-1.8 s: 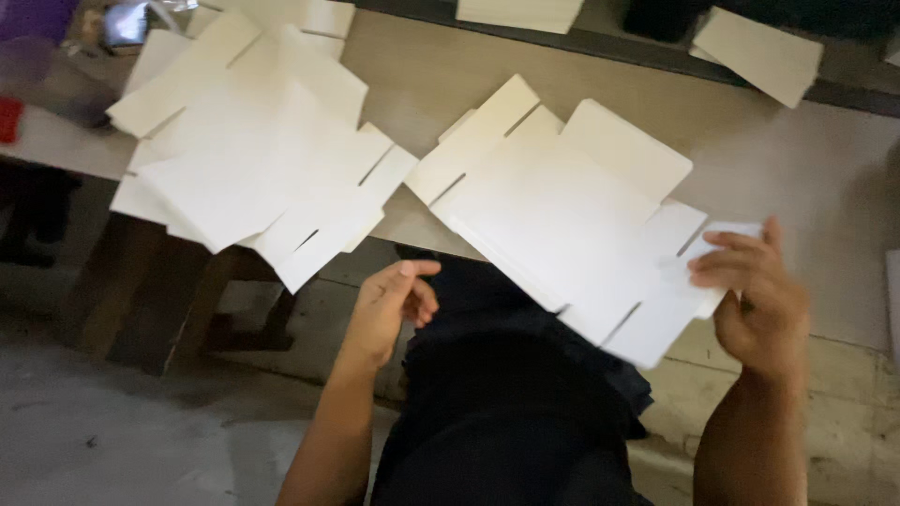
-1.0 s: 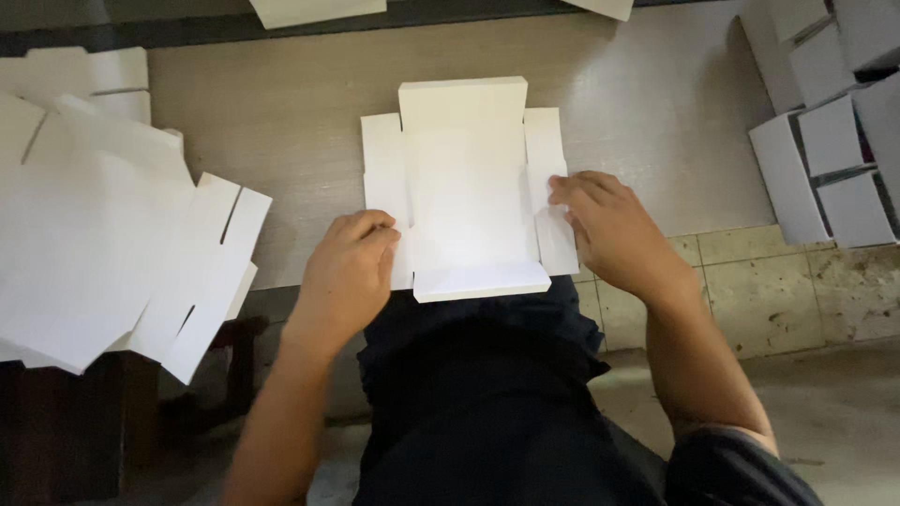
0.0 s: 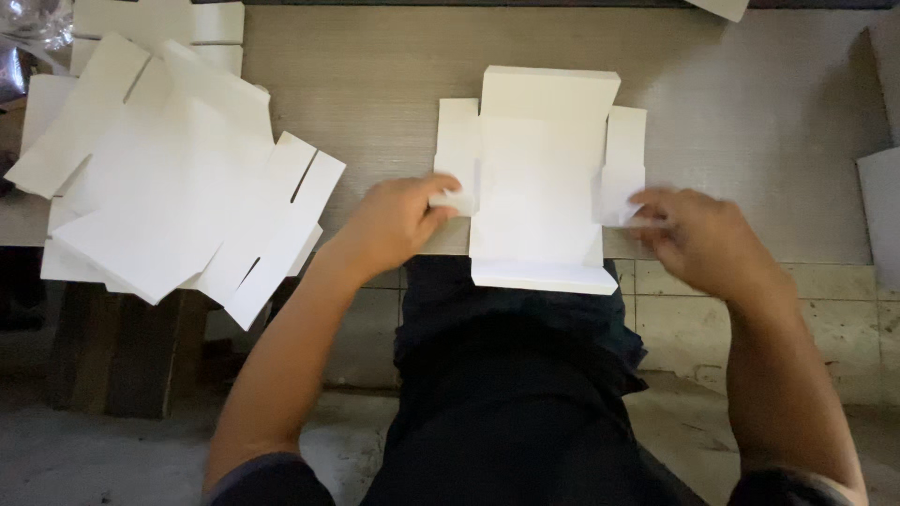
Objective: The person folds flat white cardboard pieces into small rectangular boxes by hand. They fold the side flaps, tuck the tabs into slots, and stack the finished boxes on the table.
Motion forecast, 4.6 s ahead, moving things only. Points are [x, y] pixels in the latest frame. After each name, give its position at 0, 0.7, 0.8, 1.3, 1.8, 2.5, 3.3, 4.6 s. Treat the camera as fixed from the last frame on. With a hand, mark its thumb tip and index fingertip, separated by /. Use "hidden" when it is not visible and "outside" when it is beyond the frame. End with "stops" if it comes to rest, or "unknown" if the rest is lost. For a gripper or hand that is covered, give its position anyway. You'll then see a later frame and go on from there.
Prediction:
white cardboard box blank: [541, 180] [540, 165] [551, 184] [564, 199] [569, 204] [572, 183] [517, 140] [527, 155]
left hand: [451, 213]/[455, 191] [504, 249]/[509, 245] [502, 259]/[507, 255] [506, 250]/[507, 231] [480, 257]/[454, 178] [489, 230]/[475, 181] [457, 220]/[452, 153] [514, 254]/[503, 246]
right hand: [647, 235]/[633, 204] [581, 241]/[567, 240] [580, 251]/[570, 252] [559, 255]/[536, 233] [539, 295]/[533, 235] [540, 218]/[535, 204] [495, 230]/[500, 230] [545, 259]/[543, 246]

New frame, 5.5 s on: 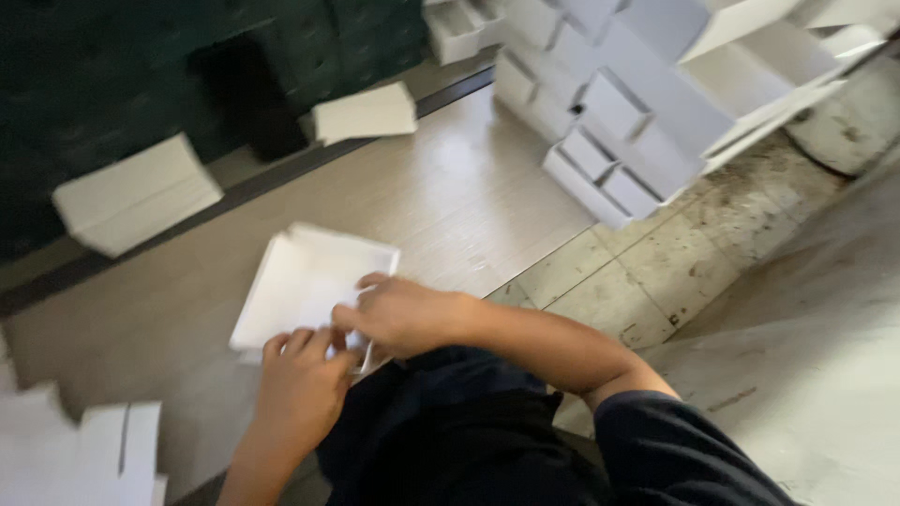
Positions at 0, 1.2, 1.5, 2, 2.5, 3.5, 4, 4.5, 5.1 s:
white cardboard box blank: [312, 292] [331, 289] [334, 288] [336, 286] [334, 289] [346, 304] [343, 321] [346, 322] [322, 316]
left hand: [346, 376]/[357, 363] [349, 363]/[351, 355] [343, 362]/[348, 354] [345, 359]/[346, 353] [383, 380]/[341, 359] [334, 348]/[320, 352] [329, 376]/[293, 369] [336, 371]/[296, 361] [295, 330]/[299, 326]
right hand: [370, 345]/[350, 327] [379, 351]/[379, 343] [386, 356]/[375, 346] [390, 353]/[379, 355] [403, 331]/[388, 326] [383, 310]/[378, 282] [402, 281]/[359, 278] [352, 292]/[372, 270] [341, 286]/[333, 293]

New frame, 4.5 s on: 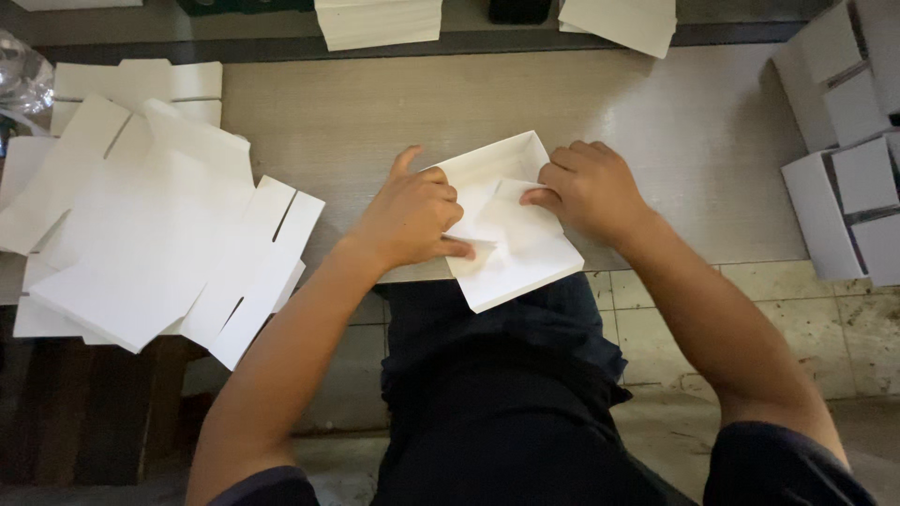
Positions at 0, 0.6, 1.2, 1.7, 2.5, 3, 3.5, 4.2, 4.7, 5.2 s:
white cardboard box blank: [503, 221] [496, 203] [506, 210] [507, 213] [506, 201] [503, 197] [502, 180] [523, 180] [521, 185] [491, 186]
left hand: [474, 260]/[443, 232] [468, 203]/[471, 202] [482, 254]/[482, 249] [421, 254]/[432, 182] [456, 238]/[455, 205] [450, 235]/[446, 202] [450, 245]/[462, 218] [486, 247]/[500, 243] [485, 253]/[499, 249] [469, 239]/[483, 224]
right hand: [523, 196]/[551, 185] [527, 184]/[516, 187] [520, 249]/[511, 235] [510, 275]/[493, 233] [478, 277]/[480, 231] [455, 286]/[456, 229] [477, 249]/[482, 244] [518, 257]/[517, 220] [506, 256]/[503, 209] [539, 216]/[539, 204]

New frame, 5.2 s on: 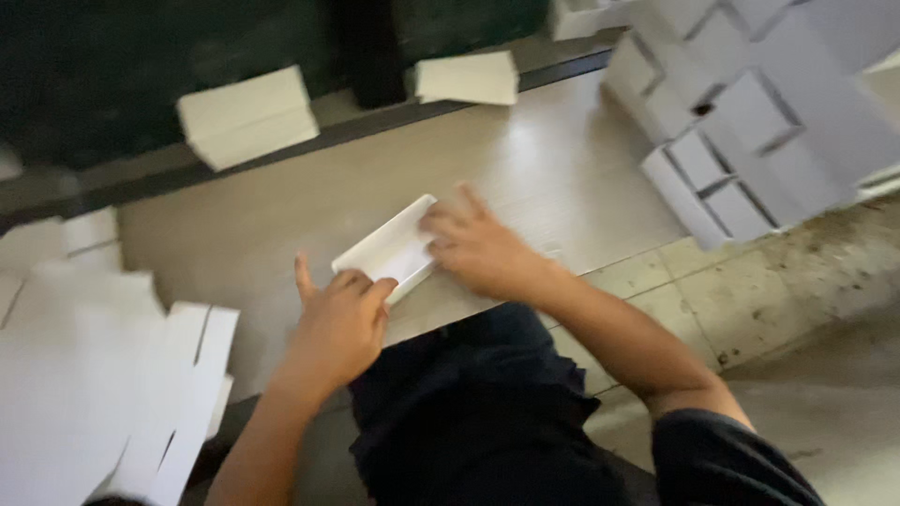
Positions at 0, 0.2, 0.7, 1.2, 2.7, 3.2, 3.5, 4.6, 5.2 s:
white cardboard box blank: [391, 253] [380, 249] [366, 258] [367, 263] [358, 247] [358, 246] [362, 247] [393, 201] [414, 187]
white rectangular insert card: [467, 79] [467, 79] [467, 79] [467, 79] [467, 79] [467, 79] [467, 79] [463, 82] [482, 55]
left hand: [382, 308]/[393, 289] [346, 292]/[356, 283] [393, 305]/[399, 296] [391, 320]/[388, 302] [348, 292]/[297, 234] [346, 294]/[294, 239] [348, 290]/[301, 238] [374, 245]/[345, 180] [393, 229]/[367, 166]
right hand: [445, 266]/[441, 256] [432, 278]/[441, 266] [430, 308]/[421, 294] [421, 301]/[409, 302] [385, 89]/[419, 48] [351, 72]/[409, 31] [349, 68]/[396, 30] [473, 120]/[475, 98] [517, 66]/[511, 55]

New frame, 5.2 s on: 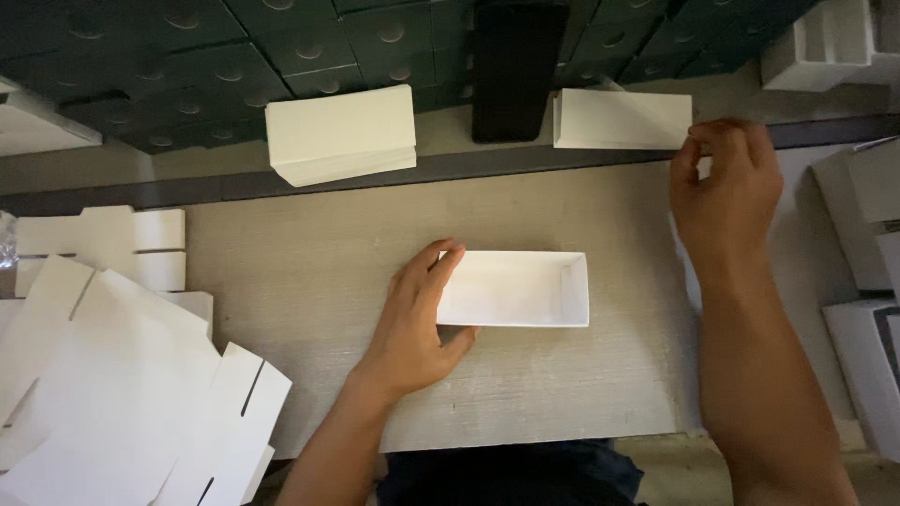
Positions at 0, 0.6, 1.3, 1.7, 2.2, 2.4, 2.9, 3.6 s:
white cardboard box blank: [512, 288] [508, 282] [494, 280] [504, 278] [449, 288] [447, 293] [444, 293] [452, 287]
white rectangular insert card: [650, 110] [695, 135] [482, 281] [490, 283] [449, 292] [447, 297] [443, 296] [451, 294]
left hand: [473, 329]/[461, 251] [468, 320]/[444, 243] [468, 318]/[423, 229] [466, 324]/[459, 261] [395, 337]/[393, 314] [394, 338]/[391, 319] [390, 341]/[389, 322] [412, 330]/[404, 248]
right hand: [696, 142]/[696, 131] [710, 145]/[685, 159] [516, 306]/[515, 302] [491, 323]/[504, 294] [474, 86]/[566, 54] [468, 89]/[552, 55] [470, 87]/[547, 55] [512, 136]/[572, 97]

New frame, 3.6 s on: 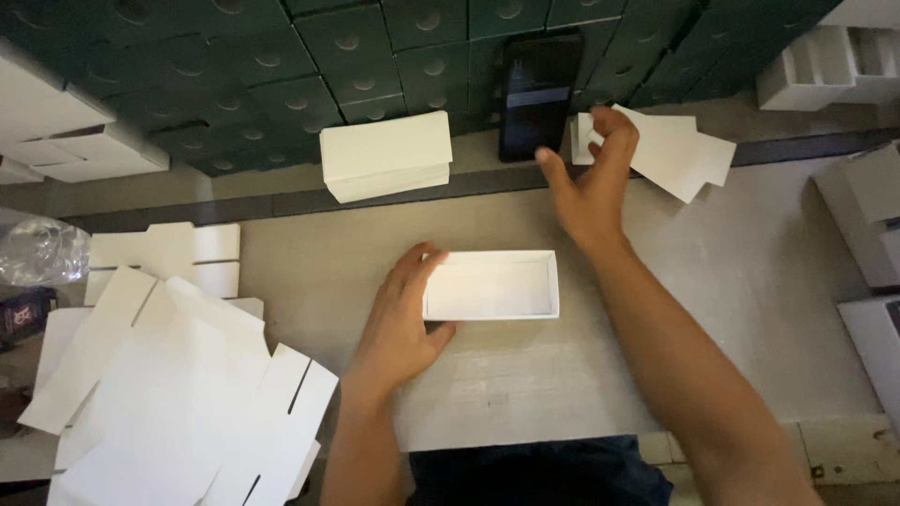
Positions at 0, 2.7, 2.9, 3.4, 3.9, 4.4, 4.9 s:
white cardboard box blank: [180, 401] [180, 401] [180, 401] [178, 387] [157, 370] [149, 395] [467, 376]
left hand: [453, 325]/[446, 250] [472, 453]/[456, 408] outside [291, 493]/[256, 459] [227, 480]/[189, 452] outside outside
right hand: [541, 150]/[594, 115] [851, 467]/[862, 443] [603, 424]/[604, 412] [569, 392]/[564, 385] [571, 400]/[563, 391] [569, 396]/[565, 386] [673, 384]/[637, 345]

